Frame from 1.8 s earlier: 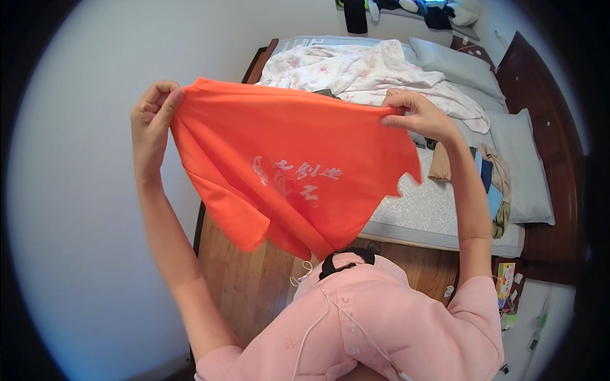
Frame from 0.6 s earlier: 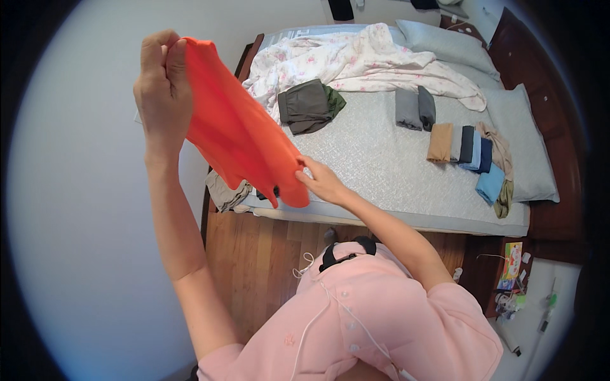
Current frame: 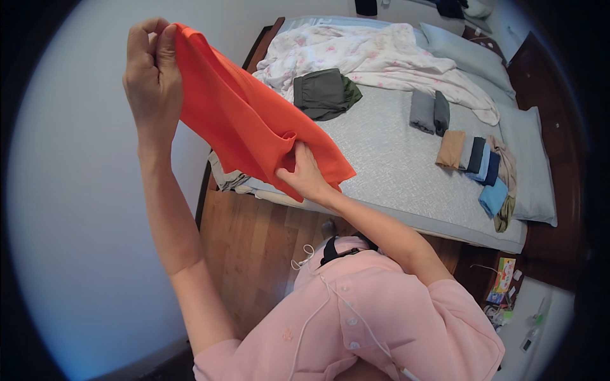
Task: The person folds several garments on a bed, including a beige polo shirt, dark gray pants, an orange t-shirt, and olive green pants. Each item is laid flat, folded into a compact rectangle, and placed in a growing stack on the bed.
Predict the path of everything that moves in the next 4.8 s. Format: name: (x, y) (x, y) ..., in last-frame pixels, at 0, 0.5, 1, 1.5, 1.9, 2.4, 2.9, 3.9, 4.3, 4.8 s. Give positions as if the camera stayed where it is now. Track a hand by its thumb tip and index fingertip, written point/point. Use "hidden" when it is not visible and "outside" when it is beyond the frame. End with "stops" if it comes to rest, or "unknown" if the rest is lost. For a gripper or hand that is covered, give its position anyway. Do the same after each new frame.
orange t-shirt: (250, 119) (239, 107) (264, 120) (255, 136) (302, 142) (354, 152) (370, 176) (371, 178) (370, 177) (365, 177)
left hand: (171, 25)/(175, 26) (164, 27)/(166, 27) (162, 121)/(165, 108) (156, 163)/(155, 155) (277, 196)/(281, 181) (397, 217)/(401, 209) (424, 237)/(429, 225) (384, 241)/(383, 244) (341, 198)/(348, 200) (292, 189)/(288, 192)
right hand: (272, 171)/(288, 141) (269, 143)/(269, 132) (327, 40)/(332, 44) (298, 39)/(300, 38) (366, 42)/(361, 40) (421, 125)/(416, 118) (440, 148)/(436, 133) (411, 246)/(409, 245) (434, 224)/(431, 227) (424, 232)/(426, 232)

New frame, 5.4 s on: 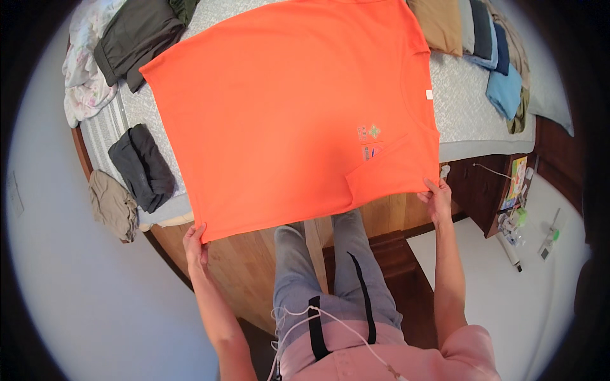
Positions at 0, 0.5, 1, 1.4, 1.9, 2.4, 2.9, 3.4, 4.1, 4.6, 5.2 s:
orange t-shirt: (295, 114) (288, 91) (302, 78) (320, 81) (309, 88) (294, 97) (288, 98) (293, 121) (305, 123) (296, 124) (258, 131)
left hand: (203, 223)/(202, 220) (165, 161)/(169, 152) (187, 68)/(184, 63) (349, 25)/(353, 18) (289, 5)/(301, 3) (164, 75)/(168, 52) (146, 78)/(146, 67) (167, 165)/(168, 158) (177, 185)/(178, 173) (330, 113)/(319, 87) (277, 171)/(274, 157)
right hand: (427, 177)/(427, 176) (430, 100)/(427, 103) (408, 20)/(411, 14) outside (381, 51)/(378, 48) (413, 28)/(397, 14) (403, 19)/(403, 14) (437, 104)/(433, 98) (424, 117)/(426, 109) (419, 103)/(424, 100) (209, 151)/(208, 125)

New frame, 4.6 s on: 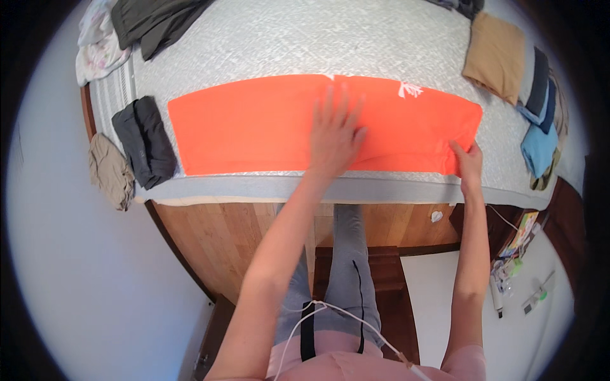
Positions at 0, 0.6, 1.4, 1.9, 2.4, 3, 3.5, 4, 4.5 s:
orange t-shirt: (319, 124) (276, 122) (282, 118) (278, 123) (293, 122) (288, 124) (286, 125) (287, 126) (273, 127)
left hand: (361, 127)/(356, 96) (289, 177)/(288, 159) (194, 152)/(186, 136) (201, 129)/(201, 125) (216, 130)/(204, 107) (274, 133)/(251, 101) (265, 123)/(251, 102) (247, 122)/(247, 108) (262, 126)/(258, 104)
right hand: (454, 137)/(458, 133) (217, 143)/(221, 113) (265, 158)/(249, 131) (232, 132)/(225, 102) (242, 168)/(234, 129) (312, 136)/(336, 114) (298, 122)/(307, 106) (295, 125)/(304, 104) (269, 133)/(279, 103)

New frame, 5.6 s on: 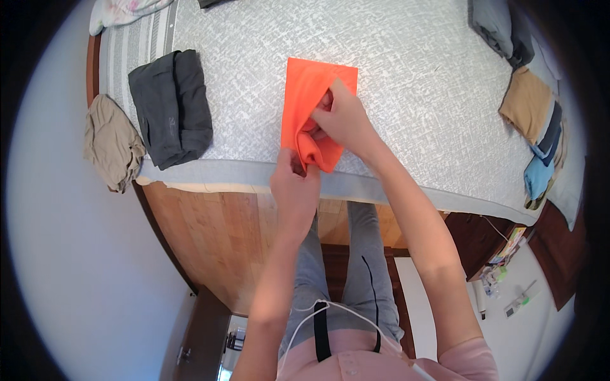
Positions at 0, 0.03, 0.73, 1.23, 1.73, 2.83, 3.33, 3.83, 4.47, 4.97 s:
orange t-shirt: (317, 112) (317, 113) (317, 106) (316, 109) (312, 107) (264, 159) (184, 114) outside stops
olive gray pants: (214, 3) (214, 3) (214, 3) (214, 3) (214, 3) outside outside (404, 100) (403, 91) (433, 79)
left hand: (310, 155)/(300, 158) (308, 157)/(298, 161) (322, 116)/(316, 109) (323, 82)/(324, 76) (326, 99)/(313, 88) (255, 182)/(247, 159) (189, 123)/(177, 113) (238, 35)/(217, 14) (384, 68)/(412, 71) (499, 54)/(487, 42)
right hand: (318, 106)/(316, 99) (316, 111)/(314, 102) (323, 136)/(321, 115) (315, 148)/(309, 115) (316, 142)/(311, 119) outside (427, 3)/(402, 3) (455, 134)/(464, 129) (407, 154)/(421, 156) (397, 126)/(413, 127)

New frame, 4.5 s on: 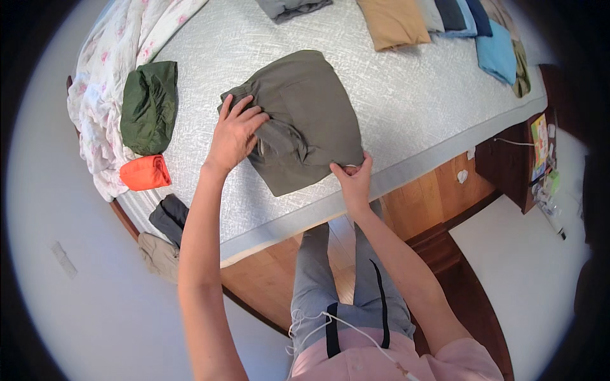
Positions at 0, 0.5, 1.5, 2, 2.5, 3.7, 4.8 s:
olive gray pants: (297, 119) (279, 109) hidden (40, 286) (72, 260) (352, 125) (351, 139)
left hand: (251, 134)/(268, 117) (237, 77)/(238, 70) unknown
right hand: (330, 165)/(355, 151) (302, 153)/(328, 136) (236, 246)/(242, 269) (222, 247)/(206, 241) (338, 181)/(339, 179) (490, 113)/(491, 102) (496, 88)/(497, 87)

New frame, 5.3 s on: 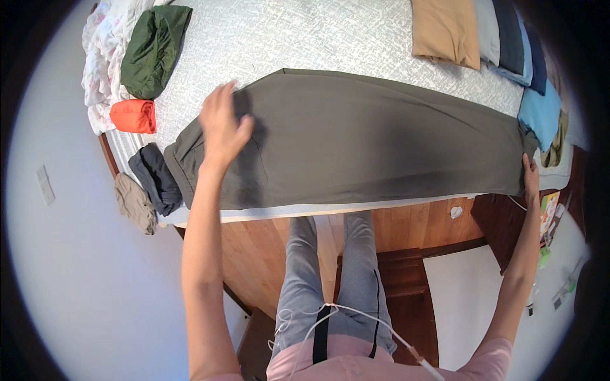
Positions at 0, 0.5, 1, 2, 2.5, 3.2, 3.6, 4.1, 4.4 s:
olive gray pants: (343, 141) (364, 156) (254, 168) (251, 162) (254, 164) (284, 161) (289, 160) (289, 159) (254, 161)
left hand: (241, 120)/(231, 87) (301, 140)/(308, 134) (308, 184)/(301, 160) (198, 172)/(180, 168) (193, 184)/(193, 171) (256, 179)/(224, 145) (286, 175)/(257, 141) (269, 172)/(257, 147) (250, 156)/(251, 144)
right hand: (527, 152)/(527, 156) (550, 174)/(539, 165) (241, 213)/(255, 167) (310, 176)/(301, 149) (228, 168)/(214, 143) (264, 205)/(255, 187) (370, 161)/(391, 153) (347, 156)/(351, 148) (256, 177)/(255, 153)

